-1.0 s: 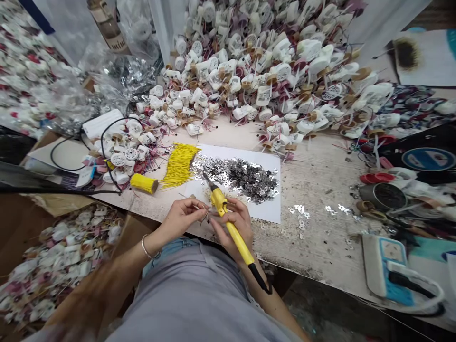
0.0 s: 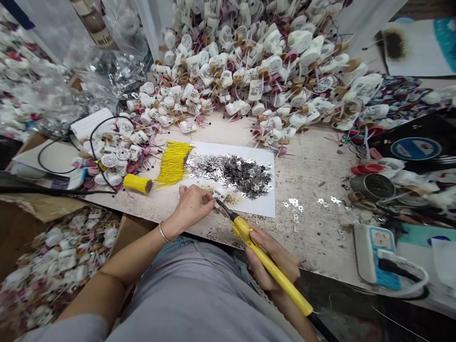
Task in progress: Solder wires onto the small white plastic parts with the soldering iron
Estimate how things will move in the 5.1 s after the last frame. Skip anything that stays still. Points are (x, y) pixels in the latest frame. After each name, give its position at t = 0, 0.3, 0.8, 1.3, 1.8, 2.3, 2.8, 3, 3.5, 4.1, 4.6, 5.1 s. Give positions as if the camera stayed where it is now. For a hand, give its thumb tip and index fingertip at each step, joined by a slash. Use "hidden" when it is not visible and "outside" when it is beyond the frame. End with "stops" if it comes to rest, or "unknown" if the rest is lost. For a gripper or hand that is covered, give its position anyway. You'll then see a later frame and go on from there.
yellow soldering iron: (262, 255) (266, 260) (271, 261) (244, 215) (236, 220) (248, 233) (243, 231) (243, 232) (239, 223) (247, 218) (239, 194) (251, 210)
small white plastic part with wires: (216, 196) (217, 196) (218, 197) (219, 197) (213, 205) (209, 204) (207, 206) (207, 206) (207, 207) (219, 210) stops
left hand: (212, 200)/(213, 204) (212, 200)/(213, 205) (213, 199)/(213, 204) (213, 202)/(212, 199) (205, 194)/(208, 196) (201, 189)/(200, 192) (201, 189)/(201, 193) (201, 190)/(201, 194) (200, 190)/(201, 194) (190, 170)/(191, 172) (192, 171)/(193, 171) (207, 179)/(211, 180)
right hand: (252, 248)/(253, 236) (252, 248)/(253, 236) (255, 246)/(257, 235) (232, 204)/(233, 208) (225, 213)/(225, 213) (237, 227)/(237, 212) (233, 226)/(232, 211) (234, 227)/(232, 211) (225, 218)/(228, 208) (236, 208)/(238, 212) (237, 196)/(229, 190) (237, 203)/(238, 196)

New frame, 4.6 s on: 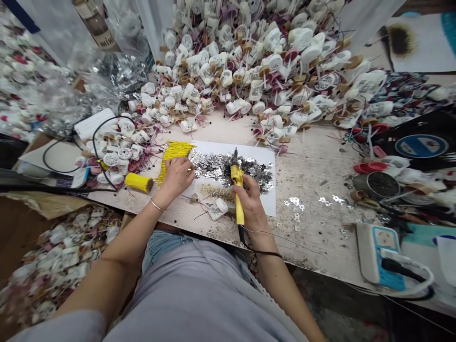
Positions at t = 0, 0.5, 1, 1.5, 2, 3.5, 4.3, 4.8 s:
yellow soldering iron: (239, 192) (250, 208) (262, 244) (257, 243) (257, 247) (239, 205) (250, 238) (259, 265)
small white plastic part with wires: (218, 208) (218, 208) (218, 208) (218, 207) (219, 208) (219, 196) stops
left hand: (192, 170)/(193, 170) (207, 178)/(211, 179) (217, 189)/(217, 193) (216, 189)/(216, 193) (216, 190)/(217, 193) (216, 203)/(218, 203) (208, 204)/(211, 206) (206, 205)/(208, 209)
right hand: (236, 194)/(229, 189) (236, 201)/(237, 194) (252, 236)/(254, 223) (249, 237)/(251, 224) (247, 237)/(246, 224) (223, 199)/(229, 201) (240, 230)/(244, 220) (248, 254)/(245, 240)

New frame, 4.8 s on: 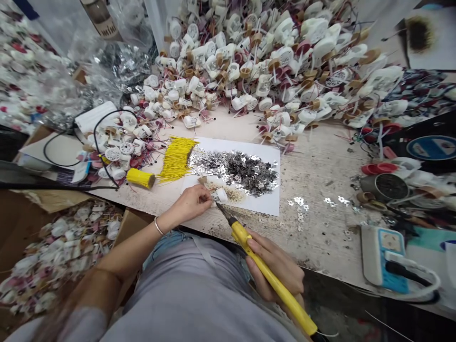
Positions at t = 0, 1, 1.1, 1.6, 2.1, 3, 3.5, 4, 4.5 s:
yellow soldering iron: (262, 265) (246, 222) (238, 215) (245, 215) (254, 211) (275, 223) (266, 224) (273, 233) (263, 225)
small white plastic part with wires: (219, 195) (219, 195) (219, 195) (207, 202) hidden hidden hidden hidden hidden
small white plastic part with wires: (191, 122) (191, 122) (191, 122) (191, 122) (191, 122) (191, 122) (190, 118) (180, 125) (215, 198)
left hand: (208, 202)/(210, 206) (209, 201)/(209, 206) (209, 201)/(209, 206) (204, 212)/(205, 194) unknown
right hand: (251, 253)/(248, 239) (233, 213)/(232, 216) (229, 208)/(227, 211) (227, 206)/(234, 210) (238, 198)/(243, 205) (261, 211)/(264, 223) (253, 210)/(254, 220) (256, 215)/(260, 227) (250, 210)/(253, 222)

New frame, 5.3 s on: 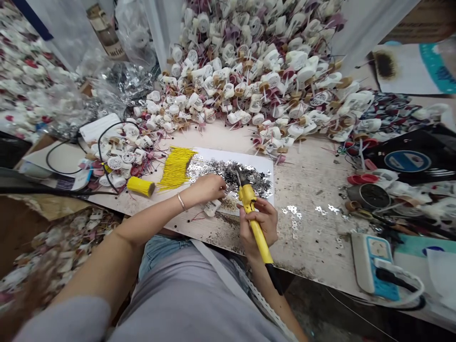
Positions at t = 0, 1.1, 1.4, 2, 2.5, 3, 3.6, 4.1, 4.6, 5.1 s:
yellow soldering iron: (254, 222) (226, 199) (229, 209) (239, 213) (233, 210) (264, 268) (263, 269) (250, 228) (231, 228) (240, 236)
small white plastic part with wires: (212, 208) (211, 208) (210, 208) (217, 206) (216, 203) (219, 203) (219, 203) (219, 203) (209, 216) (207, 215)
left hand: (221, 193)/(220, 194) (211, 192)/(211, 195) (203, 188)/(205, 188) (202, 210)/(202, 212) (207, 213)/(207, 215) (210, 208)/(211, 210) (211, 208)/(211, 210) (211, 202)/(211, 201) (200, 199)/(202, 201) (200, 194)/(200, 197)
right hand: (241, 211)/(244, 218) (223, 199)/(218, 195) (218, 204)/(217, 204) (224, 207)/(229, 210) (220, 206)/(223, 208) (252, 256)/(255, 243) (252, 257)/(249, 243) (236, 217)/(237, 220) (223, 223)/(223, 218) (232, 233)/(228, 218)

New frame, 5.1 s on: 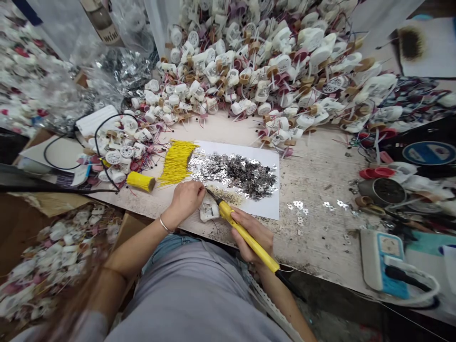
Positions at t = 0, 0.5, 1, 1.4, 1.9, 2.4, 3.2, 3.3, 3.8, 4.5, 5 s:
yellow soldering iron: (244, 233) (243, 233) (232, 221) (245, 224) (262, 217) (281, 259) (276, 255) (275, 254) (283, 259) (259, 218) (229, 226)
small white plastic part with wires: (209, 210) (208, 209) (208, 211) (219, 218) (221, 219) stops
left hand: (202, 189)/(202, 192) (201, 189)/(202, 192) (201, 188)/(201, 191) (199, 178)/(199, 180) (198, 176)/(203, 179) (232, 190)/(231, 196) (234, 189)/(232, 194) (234, 189)/(232, 194) (232, 190)/(232, 193) (235, 186)/(236, 187) (203, 200)/(207, 198)
right hand: (235, 229)/(231, 214) (236, 229)/(231, 214) (222, 214)/(222, 217) (231, 216)/(234, 219) (252, 209)/(252, 212) (268, 246)/(276, 234) (264, 244)/(269, 233) (265, 244)/(269, 233) (268, 244)/(284, 236) (236, 210)/(245, 212) (226, 223)/(222, 222)

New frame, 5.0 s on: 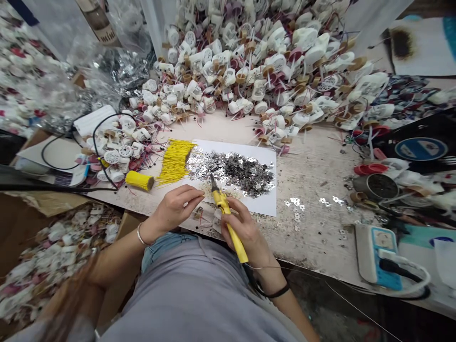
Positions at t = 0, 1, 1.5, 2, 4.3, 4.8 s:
yellow soldering iron: (228, 223) (233, 208) (224, 217) (262, 270) (311, 209) (315, 231)
small white plastic part with wires: (218, 219) (214, 201) (210, 205) (211, 203) hidden hidden
left hand: (202, 197)/(206, 195) (209, 203)/(210, 204) (208, 208)/(212, 211) (203, 209)/(205, 212) unknown
right hand: (225, 220)/(221, 219) (218, 204)/(223, 204) (219, 210)/(216, 214) (247, 256)/(245, 241) (294, 196)/(297, 204) (294, 216)/(298, 224)

